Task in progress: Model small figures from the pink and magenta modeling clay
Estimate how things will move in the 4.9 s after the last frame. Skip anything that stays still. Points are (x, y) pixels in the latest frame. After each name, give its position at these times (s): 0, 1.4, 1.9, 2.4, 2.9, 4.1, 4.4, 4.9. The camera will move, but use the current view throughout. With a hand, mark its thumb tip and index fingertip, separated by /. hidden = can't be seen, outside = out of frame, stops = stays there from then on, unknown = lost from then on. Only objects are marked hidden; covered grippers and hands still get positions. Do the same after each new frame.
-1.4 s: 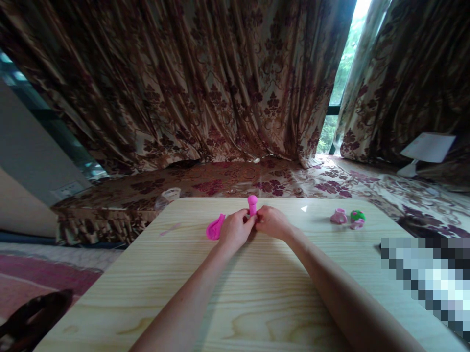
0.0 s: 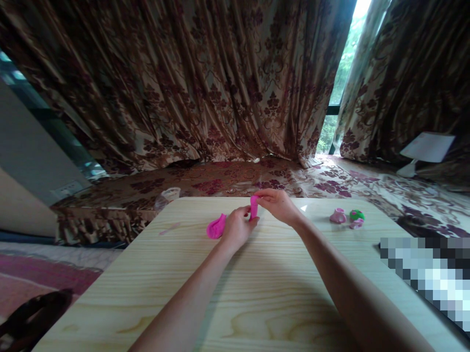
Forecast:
left hand: (256, 217)/(255, 210) (251, 223)/(251, 222) (249, 221)/(251, 219) (249, 221)/(251, 220) (249, 222)/(250, 222) (252, 220)/(254, 214) (250, 220)/(253, 214) (249, 220)/(252, 219)
right hand: (256, 200)/(253, 197) (254, 206)/(251, 199) (260, 215)/(255, 209) (255, 222)/(253, 220) (255, 221)/(254, 220) (258, 220)/(256, 222) (261, 218)/(256, 218) (257, 220)/(255, 219)

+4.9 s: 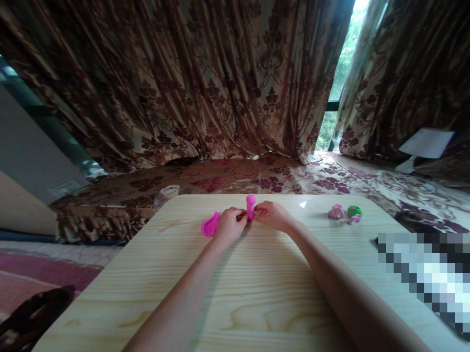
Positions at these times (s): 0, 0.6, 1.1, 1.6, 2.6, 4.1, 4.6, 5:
left hand: (248, 216)/(250, 216) (247, 202)/(248, 195) (250, 200)/(252, 196) (251, 206)/(245, 191) (251, 205)/(248, 192) (249, 220)/(240, 196) (248, 217)/(239, 196) (245, 215)/(238, 195)
right hand: (255, 217)/(254, 216) (255, 199)/(253, 197) (253, 198)/(251, 200) (253, 199)/(252, 200) (254, 198)/(251, 195) (276, 214)/(269, 206) (337, 212)/(331, 200) (318, 200)/(313, 189)

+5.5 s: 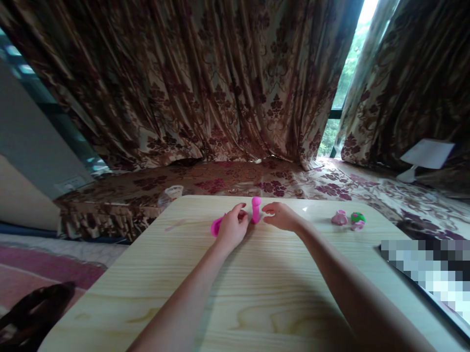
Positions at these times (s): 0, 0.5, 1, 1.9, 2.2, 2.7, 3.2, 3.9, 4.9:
pink clay figure with round head: (256, 210) (256, 209) (257, 206) (257, 200) (252, 197) (253, 195) stops
left hand: (246, 216)/(248, 206) (252, 222)/(254, 221) (252, 218)/(256, 217) (253, 212)/(253, 210) (252, 210)/(254, 208) (251, 209)/(253, 207) stops
right hand: (265, 219)/(261, 214) (260, 222)/(258, 219) (258, 218)/(257, 217) (256, 215)/(256, 213) (254, 214)/(255, 210) (254, 214)/(253, 209) (254, 213)/(254, 211) (254, 214)/(253, 209) (254, 212)/(253, 206)

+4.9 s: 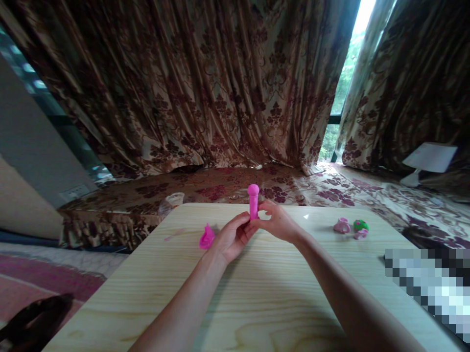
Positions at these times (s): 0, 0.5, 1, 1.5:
pink clay figure with round head: (253, 201) (257, 203) (253, 206) (256, 218)
left hand: (249, 218)/(250, 213) (250, 217)/(251, 214) (250, 219)/(252, 217) (257, 227)/(257, 222)
right hand: (254, 222)/(252, 215) (253, 222)/(252, 219) (255, 220)/(252, 216) (258, 228)/(255, 229)

